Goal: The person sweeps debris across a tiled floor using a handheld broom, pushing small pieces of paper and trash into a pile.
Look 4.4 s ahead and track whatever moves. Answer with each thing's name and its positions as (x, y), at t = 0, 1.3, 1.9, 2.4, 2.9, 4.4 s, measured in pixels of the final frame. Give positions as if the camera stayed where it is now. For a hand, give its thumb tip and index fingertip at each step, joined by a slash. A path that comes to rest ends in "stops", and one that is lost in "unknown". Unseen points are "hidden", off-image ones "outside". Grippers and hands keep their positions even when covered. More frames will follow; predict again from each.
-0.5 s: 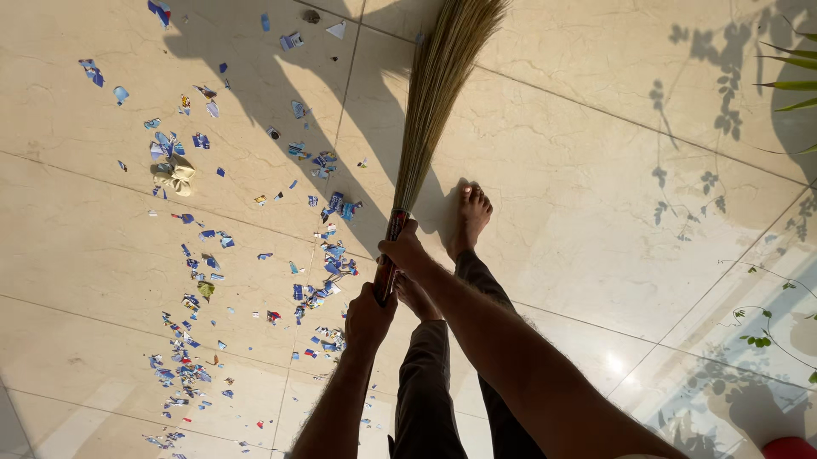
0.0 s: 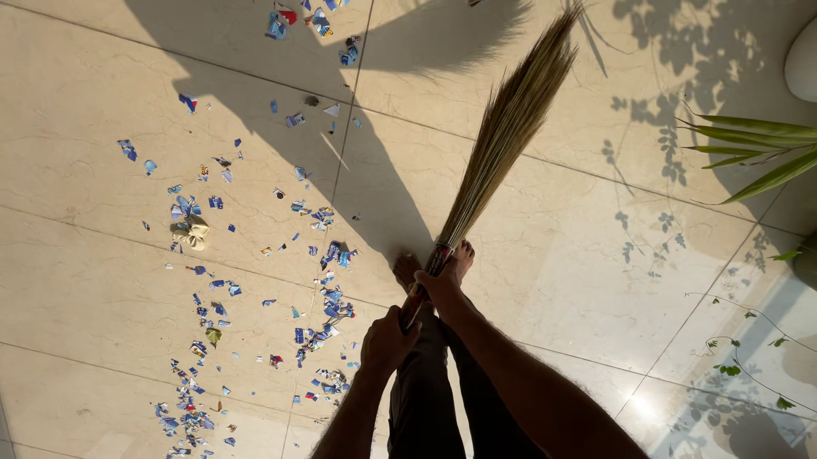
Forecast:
grass broom with dark handle: (447, 242) (417, 141) (496, 31) outside outside outside
left hand: (420, 324)/(403, 320) (394, 229)/(376, 233) (449, 100)/(426, 96) (407, 46)/(383, 63) outside outside
right hand: (417, 273)/(437, 258) (388, 181)/(412, 164) (462, 67)/(467, 69) (387, 17)/(410, 13) outside outside

